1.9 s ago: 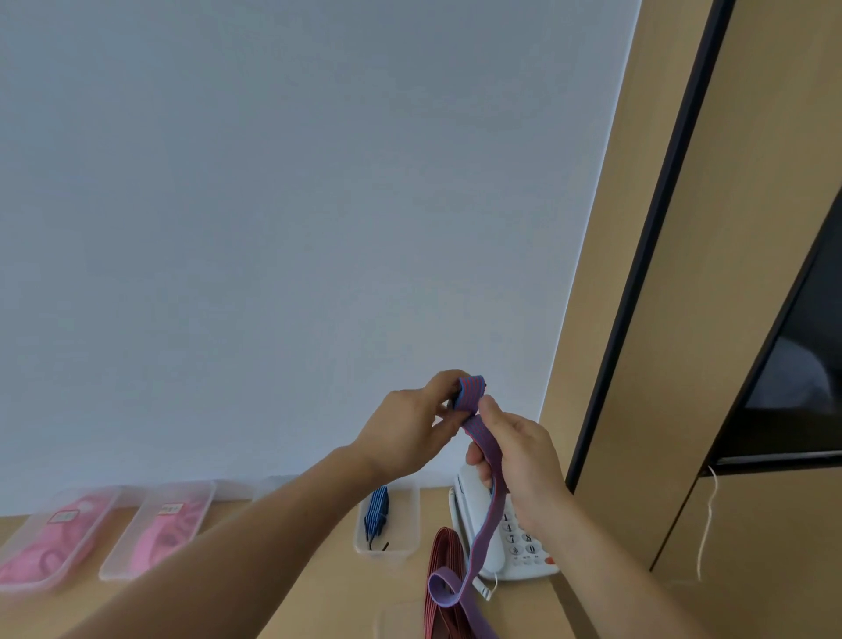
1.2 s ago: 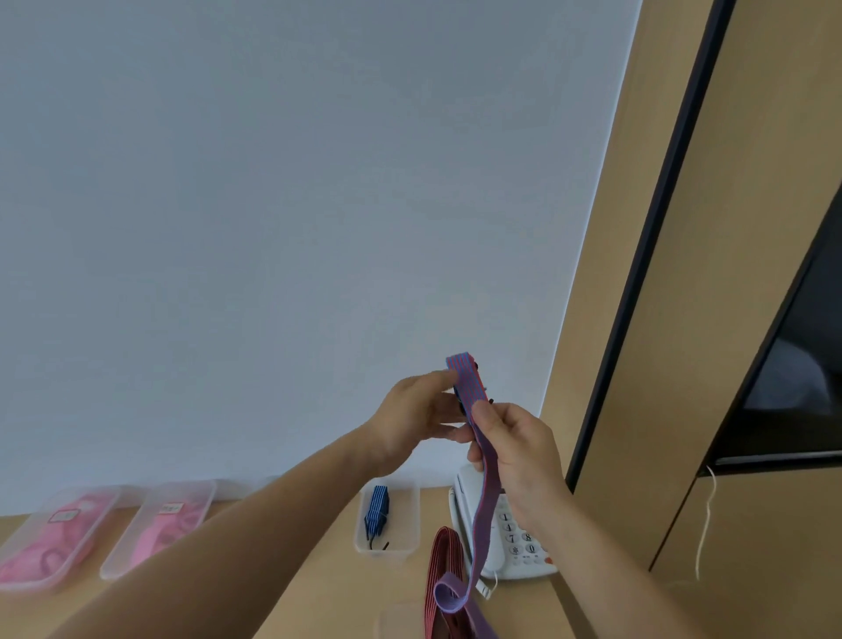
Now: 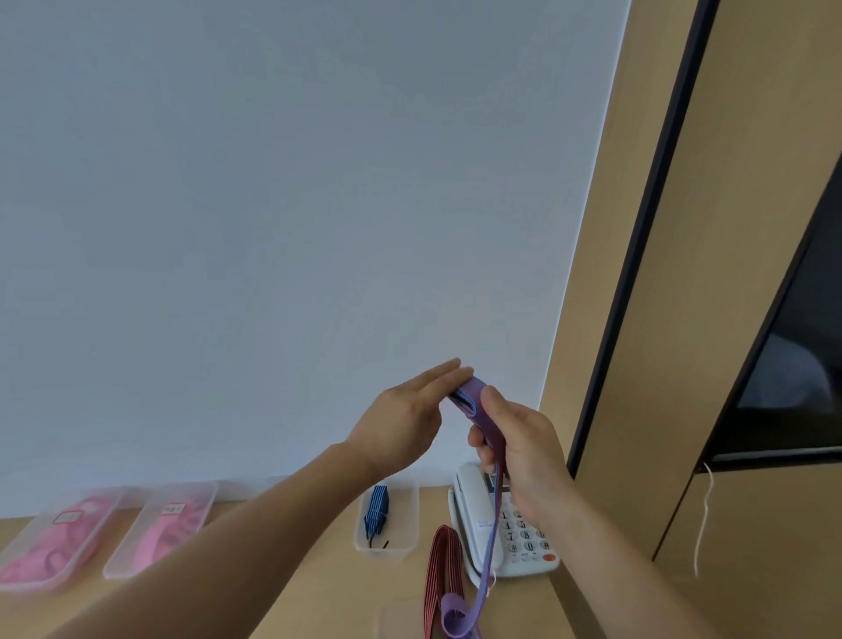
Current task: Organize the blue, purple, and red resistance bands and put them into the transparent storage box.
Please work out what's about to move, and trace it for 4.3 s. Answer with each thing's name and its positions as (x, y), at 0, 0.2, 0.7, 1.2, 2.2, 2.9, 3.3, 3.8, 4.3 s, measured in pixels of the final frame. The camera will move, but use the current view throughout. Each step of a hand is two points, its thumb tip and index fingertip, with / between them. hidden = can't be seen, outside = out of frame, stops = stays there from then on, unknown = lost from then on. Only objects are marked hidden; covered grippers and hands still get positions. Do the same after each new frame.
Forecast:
purple striped resistance band: (480, 412) (470, 396) (468, 381) (493, 421) (482, 379) (492, 392) (473, 368) (467, 362) (459, 343)
left hand: (428, 399)/(462, 362) (451, 372)/(470, 388) (465, 383)/(462, 354) (462, 404)/(491, 380) (479, 386)/(477, 349) (455, 392)/(465, 339) (475, 373)/(478, 376) (461, 352)/(461, 349) (454, 332)/(453, 328)
right hand: (484, 387)/(464, 420) (481, 392)/(467, 419) (484, 395)/(478, 436) (507, 378)/(473, 421) (494, 390)/(482, 427) (507, 381)/(486, 411) (488, 394)/(477, 424) (470, 415)/(477, 444) (449, 504)/(469, 502)

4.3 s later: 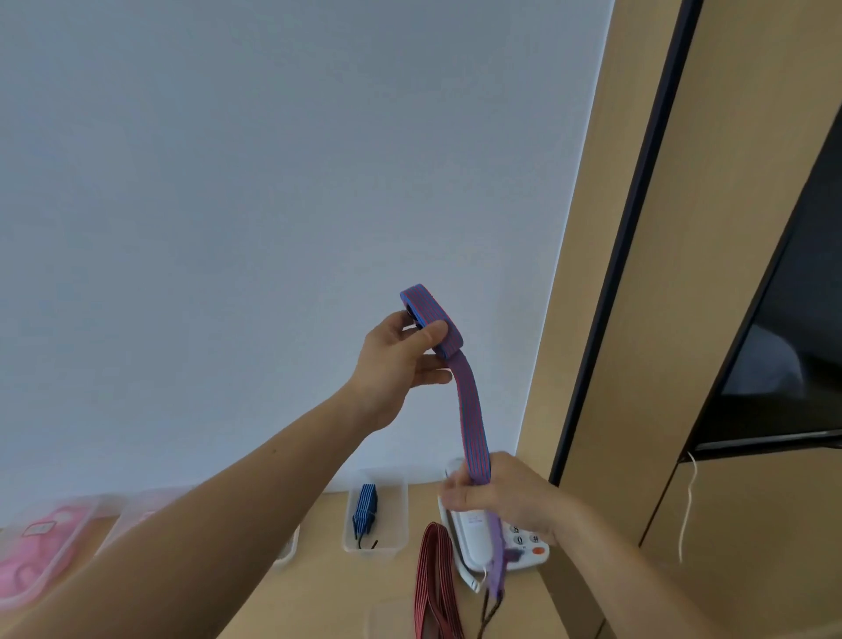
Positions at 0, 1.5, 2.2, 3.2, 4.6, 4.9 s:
purple striped resistance band: (446, 340) (479, 414) (461, 368) (477, 394) (473, 404) (465, 405)
left hand: (441, 328)/(439, 324) (424, 381)/(467, 366) (457, 370)/(456, 363) (436, 373)/(451, 371) (425, 407)/(456, 364) (457, 396)/(463, 403)
right hand: (438, 505)/(458, 502) (475, 383)/(455, 427) (474, 397)/(463, 435) (490, 386)/(464, 419) (472, 393)/(454, 406) (450, 427)/(457, 396)

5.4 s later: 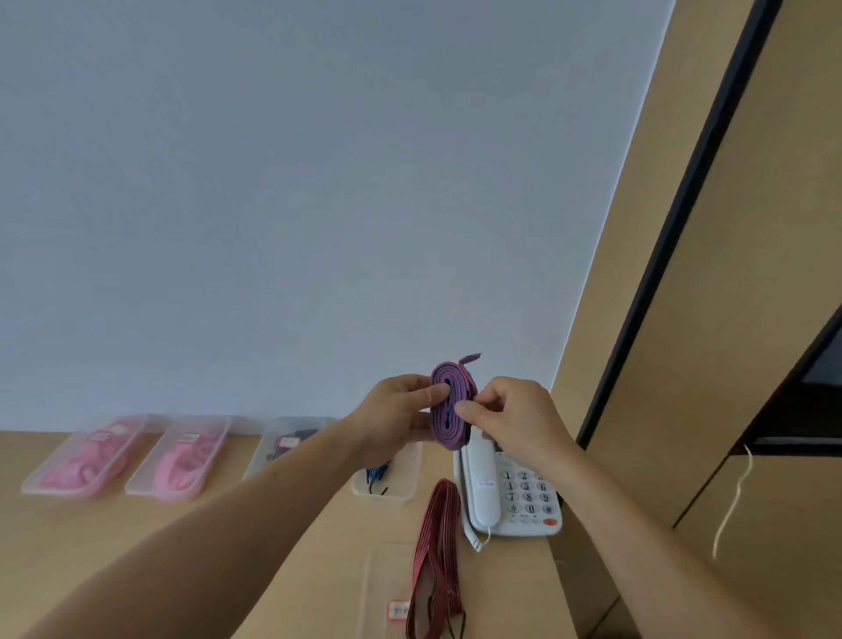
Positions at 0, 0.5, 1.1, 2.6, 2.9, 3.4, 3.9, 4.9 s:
purple striped resistance band: (453, 404) (415, 411) (400, 452) stops
red striped resistance band: (438, 560) (438, 560) (438, 560) (438, 560) (435, 557) (433, 556) (442, 473) (463, 385)
left hand: (445, 391)/(455, 397) (403, 402)/(398, 403) (380, 466)/(387, 443) (412, 484)/(419, 466) (410, 543)/(414, 530) (416, 564)/(421, 549) (455, 441)/(473, 417) (465, 365)/(471, 361)
right hand: (455, 406)/(472, 415) (417, 405)/(431, 409) (404, 442)/(404, 447) (441, 498)/(443, 492) (434, 565)/(449, 567) (448, 593)/(451, 592) (467, 448)/(462, 444) (475, 337)/(485, 357)

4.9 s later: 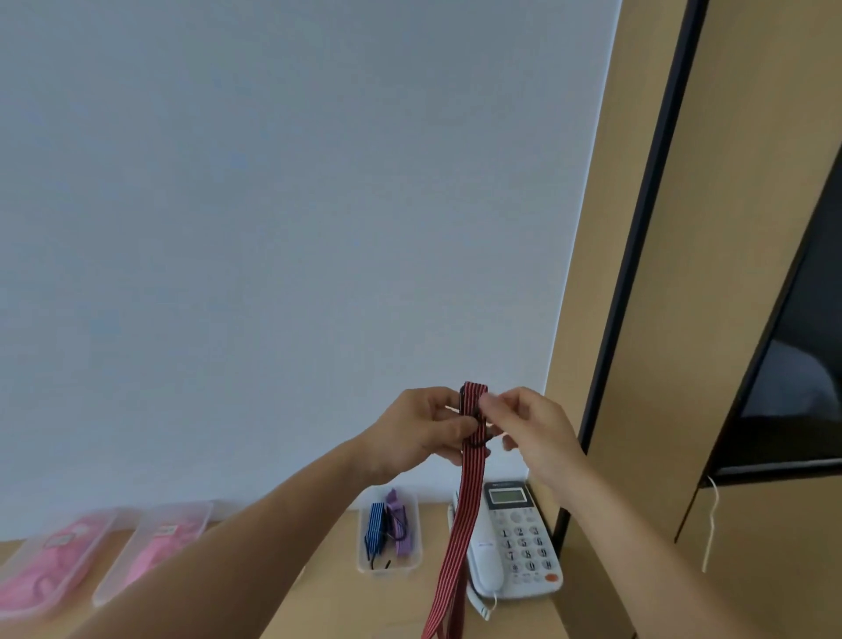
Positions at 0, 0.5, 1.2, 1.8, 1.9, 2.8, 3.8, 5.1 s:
red striped resistance band: (472, 441) (473, 431) (477, 427) (479, 407) (477, 406) (487, 423) (467, 407) (466, 402)
left hand: (471, 422)/(474, 419) (466, 398)/(473, 406) (459, 400)/(473, 384) (464, 386)/(475, 394) (478, 384)/(489, 416) (451, 415)/(474, 387) (464, 398)/(458, 393) (467, 406)/(459, 386)
right hand: (479, 397)/(486, 414) (474, 414)/(473, 431) (483, 399)/(468, 437) (484, 398)/(478, 421) (479, 401)/(477, 420) (489, 384)/(473, 426) (480, 411)/(483, 450) (474, 418)/(472, 452)

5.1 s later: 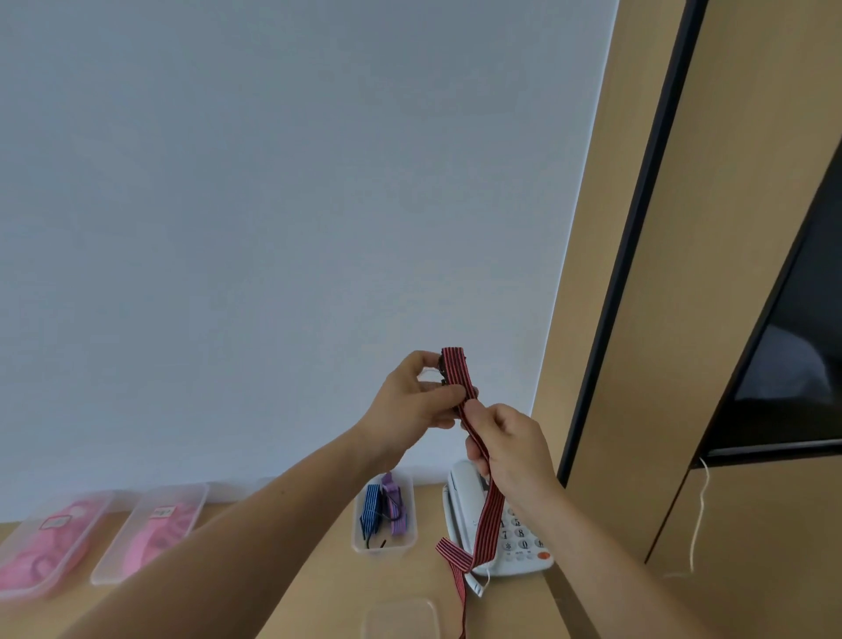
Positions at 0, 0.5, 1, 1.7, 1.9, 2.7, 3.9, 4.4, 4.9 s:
red striped resistance band: (460, 385) (483, 415) (467, 389) (471, 390) (481, 407) (463, 372) (467, 376) (468, 372) (480, 403)
left hand: (461, 389)/(454, 369) (453, 408)/(467, 382) (447, 380)/(457, 384) (464, 386)/(466, 361) (452, 402)/(475, 376) (466, 380)/(470, 386) (459, 363)/(481, 394) (465, 378)/(467, 369) (444, 399)/(473, 365)
right hand: (469, 401)/(466, 435) (497, 378)/(467, 427) (478, 382)/(470, 418) (485, 389)/(474, 432) (496, 372)/(463, 422) (474, 395)/(472, 431) (478, 380)/(469, 416) (489, 383)/(475, 424) (491, 379)/(466, 426)

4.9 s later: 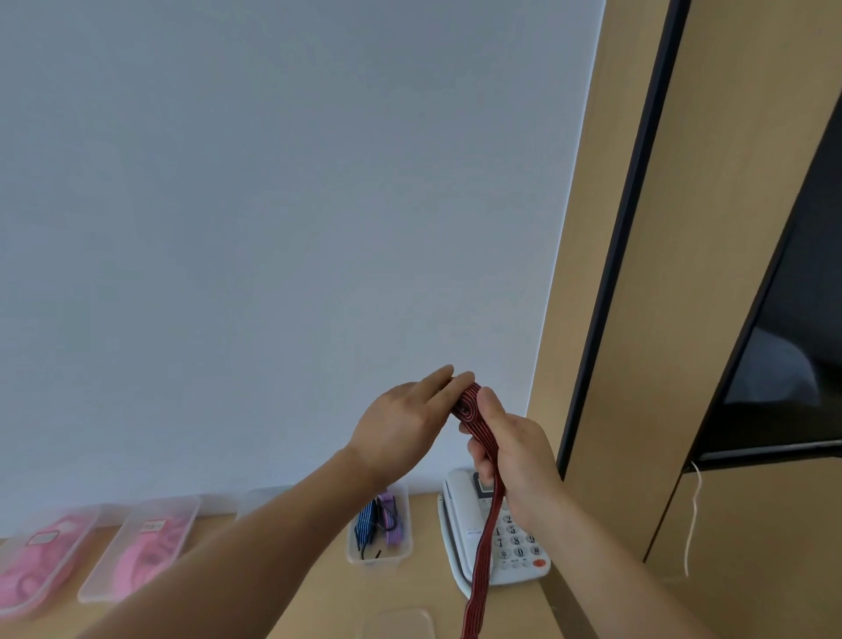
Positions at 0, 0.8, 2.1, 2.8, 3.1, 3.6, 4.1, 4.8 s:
red striped resistance band: (472, 410) (455, 379) (447, 377) (463, 409) (454, 385) (463, 389) (470, 429) (442, 438)
left hand: (437, 406)/(466, 372) (455, 390)/(443, 346) (452, 387)/(444, 369) (433, 405)/(458, 374) (438, 382)/(463, 401) (462, 398)/(461, 366) (444, 420)/(464, 390) (430, 418)/(428, 422)
right hand: (483, 386)/(458, 433) (479, 391)/(457, 436) (461, 403)/(453, 440) (472, 386)/(447, 431) (460, 398)/(455, 423) (463, 415)/(449, 435) (482, 415)/(443, 420) (439, 470)/(443, 424)

